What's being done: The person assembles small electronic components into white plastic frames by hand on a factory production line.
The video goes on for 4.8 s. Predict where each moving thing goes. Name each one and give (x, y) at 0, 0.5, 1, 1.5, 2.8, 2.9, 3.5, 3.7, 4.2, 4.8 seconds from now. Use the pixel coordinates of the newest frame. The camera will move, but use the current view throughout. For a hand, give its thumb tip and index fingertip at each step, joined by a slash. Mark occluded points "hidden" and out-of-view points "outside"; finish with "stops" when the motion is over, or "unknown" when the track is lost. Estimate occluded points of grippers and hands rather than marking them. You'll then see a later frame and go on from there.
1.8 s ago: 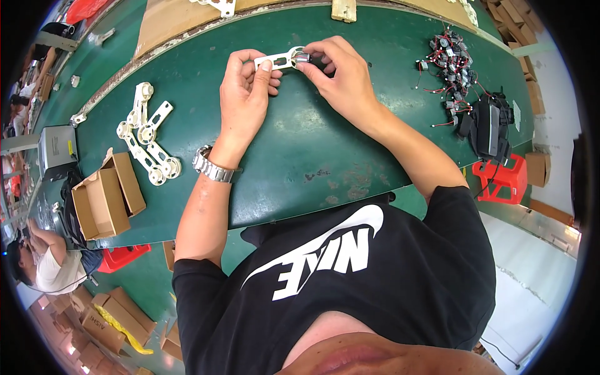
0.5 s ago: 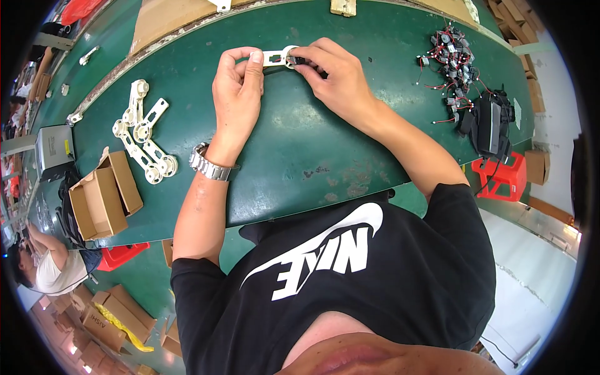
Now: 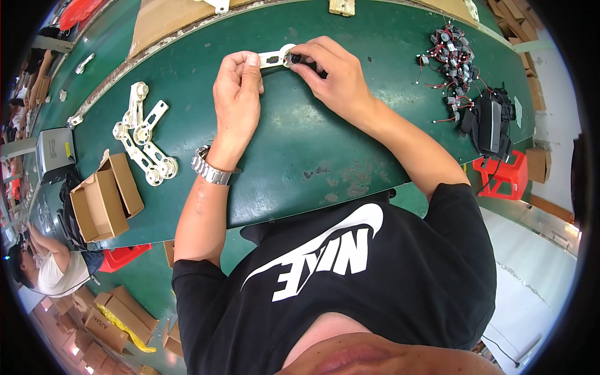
white plastic frame: (274, 59) (285, 62) (291, 65) (280, 57) hidden hidden hidden hidden hidden hidden
white plastic frame: (159, 158) (159, 158) (159, 158) (159, 158) (242, 60) (244, 59) (261, 61) (252, 53) (254, 54) (272, 59)
small wired motor: (295, 58) (302, 62) (308, 62) (302, 56) hidden hidden hidden hidden hidden hidden
small wired motor: hidden hidden hidden hidden (422, 58) (423, 58) (306, 35) (301, 37) (299, 46) (288, 57)
left hand: (255, 56)/(259, 60) (257, 58)/(263, 62) (268, 61)/(268, 67) (250, 54)/(250, 60) (245, 60)/(238, 49) (247, 60)/(239, 49) (260, 68)/(252, 53) (253, 60)/(246, 53) (233, 51)/(237, 56) (258, 60)/(258, 63)
right hand: (296, 66)/(298, 51) (299, 71)/(288, 55) (301, 62)/(292, 59) (299, 56)/(291, 56) (432, 58)/(425, 47) (431, 61)/(425, 49) (301, 44)/(302, 28) (296, 45)/(300, 29) (293, 53)/(298, 38) (283, 69)/(287, 49)

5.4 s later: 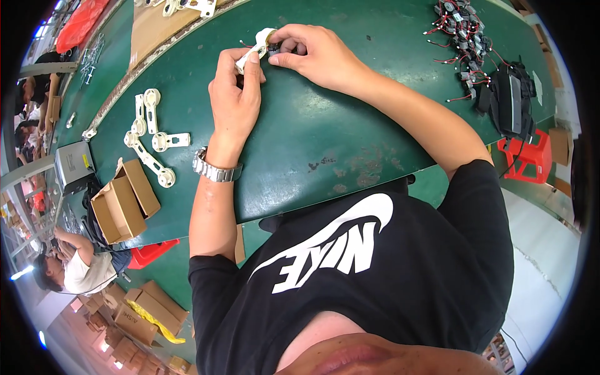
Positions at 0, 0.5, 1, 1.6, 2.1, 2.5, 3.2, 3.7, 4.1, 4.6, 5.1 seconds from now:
white plastic frame: (256, 51) (259, 51) (253, 52) (263, 51) (267, 55) (269, 55) (269, 54) (265, 52) (265, 55) (264, 49) outside
white plastic frame: (152, 110) (152, 110) (152, 110) (152, 110) (152, 110) (152, 110) (152, 110) (152, 110) (152, 110) (152, 110) (159, 89)
small wired motor: (276, 50) (281, 48) (274, 48) (280, 46) (282, 50) (285, 51) (285, 48) (281, 45) (286, 45) (290, 39) hidden
left hand: (258, 55)/(255, 57) (260, 57)/(255, 60) (242, 53)/(254, 59) (248, 56)/(262, 60) (251, 56)/(265, 61) (256, 57)/(268, 62) (248, 54)/(266, 58) (246, 52)/(263, 57) (251, 55)/(267, 57) (255, 50)/(262, 54) (175, 109)/(162, 110)
right hand: (274, 58)/(273, 43) (283, 55)/(278, 44) (280, 54)/(272, 43) (282, 46)/(266, 35) (288, 52)/(271, 43) (287, 52)/(272, 42) (281, 52)/(277, 42) (280, 44)/(274, 41) (283, 48)/(276, 42) (283, 41)/(279, 36) outside

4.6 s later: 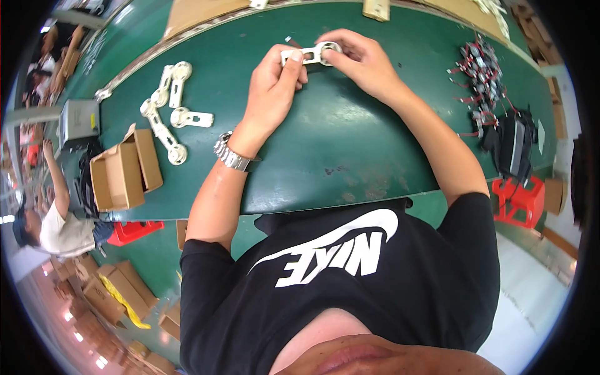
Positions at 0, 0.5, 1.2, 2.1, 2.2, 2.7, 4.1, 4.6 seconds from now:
white plastic frame: (313, 55) outside hidden hidden hidden hidden hidden hidden
white plastic frame: (179, 82) (192, 65) (215, 38) (274, 33) (272, 38) (279, 47) (305, 58) (299, 56)
small wired motor: hidden hidden hidden (403, 61) (403, 61) (403, 61) (344, 51) (343, 49)
left hand: (298, 54)/(301, 60) (198, 92)/(185, 90) (240, 44)/(228, 41) (286, 40)/(270, 25) (284, 43)/(269, 25) (287, 54)/(279, 40) (301, 67)/(302, 51) (298, 65)/(296, 49)
right hand: (323, 52)/(319, 47) outside (470, 68)/(461, 38) (418, 39)/(420, 31) (386, 36)/(389, 27) (350, 52)/(370, 60) (338, 62)/(344, 46) (341, 58)/(342, 47)

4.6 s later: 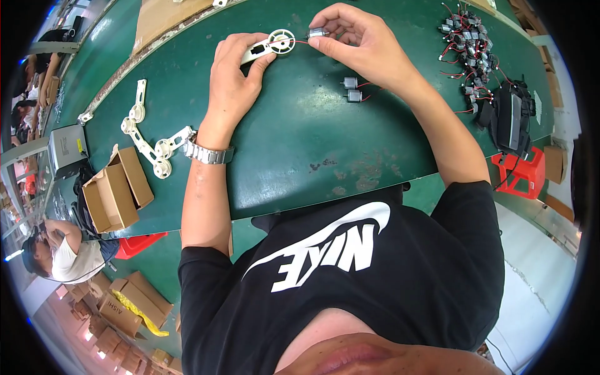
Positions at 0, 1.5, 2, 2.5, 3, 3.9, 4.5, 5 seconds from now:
white plastic frame: (268, 47) (290, 53) (292, 54) (292, 55) (291, 52) (296, 51) (299, 50) outside
small wired motor: (317, 33) (306, 49) (304, 49) (306, 51) (305, 49) (307, 48) (313, 45) hidden
left hand: (271, 56)/(266, 39) (288, 61)/(290, 46) (293, 62)/(292, 46) (293, 62)/(291, 46) (289, 60)/(290, 45) (292, 59)/(291, 43) (294, 58)/(291, 33) (181, 150)/(170, 131)
right hand: (313, 43)/(315, 31) (312, 56)/(310, 46) (314, 57)/(313, 50) (315, 58)/(307, 46) (310, 55)/(307, 43) (303, 54)/(293, 47) (301, 45)/(297, 43) outside

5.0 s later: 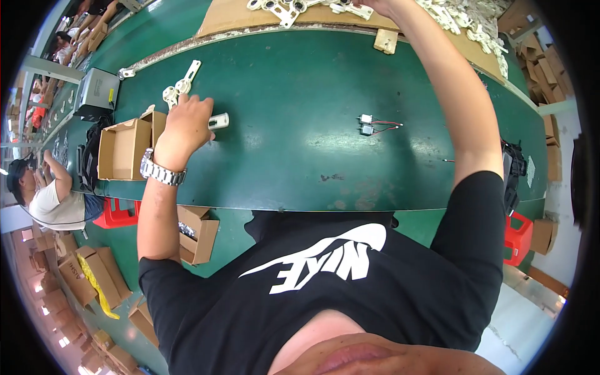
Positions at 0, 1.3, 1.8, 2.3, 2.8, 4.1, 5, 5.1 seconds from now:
white plastic frame: (212, 123) (315, 63) (310, 58) (317, 63) (318, 67) (323, 67) (338, 48) (336, 11)
white plastic frame: (188, 77) (188, 77) (188, 77) (188, 77) (188, 77) (188, 77) (198, 62) (199, 61)
small wired motor: (366, 118) (357, 29) (351, 44) (340, 54) (331, 65) (333, 67) (350, 40) hidden
left hand: (211, 131)/(209, 111) (315, 70)/(311, 57) (309, 65)/(306, 55) (312, 71)/(312, 57) (316, 75)/(318, 60) (315, 73)/(318, 58) (215, 64)/(198, 60) (205, 68)/(189, 65)
right hand: outside (352, 38)/(349, 26) (351, 53)/(347, 41) (342, 62)/(338, 51) (335, 74)/(334, 63) (327, 70)/(324, 65) (342, 29)/(344, 36) (351, 3)/(348, 2)

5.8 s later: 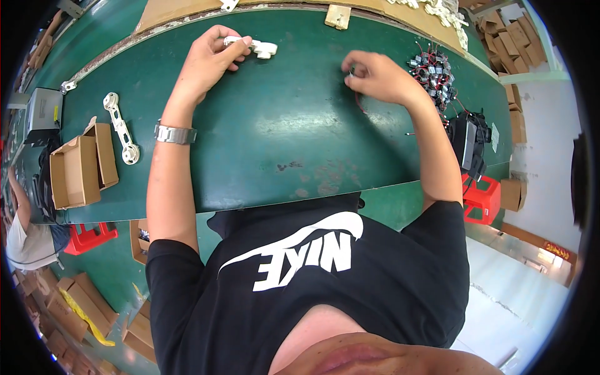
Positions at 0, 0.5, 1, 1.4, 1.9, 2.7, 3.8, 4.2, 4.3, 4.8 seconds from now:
white plastic frame: (251, 46) (237, 38) (244, 40) (250, 41) (261, 49) (256, 43) (262, 46) (263, 43) (262, 43) (267, 45)
small wired motor: (355, 71) (283, 18) (283, 32) (287, 28) (281, 48) (275, 41) (280, 44) stops
left hand: (248, 39)/(242, 41) (234, 42)/(236, 32) (237, 49)/(242, 35) (242, 51)/(247, 38) (256, 59)/(261, 43) (250, 55)/(255, 38) (254, 56)/(259, 42) (253, 53)/(260, 37) (253, 54)/(261, 37) (257, 56)/(266, 39)
right hand: (348, 79)/(348, 69) (284, 26)/(277, 13) (288, 37)/(277, 27) (290, 36)/(281, 25) (286, 54)/(282, 44) (276, 44)/(271, 31) (273, 41)/(269, 42) (274, 48)/(266, 40) (273, 50)/(267, 40) (278, 46)/(268, 38)

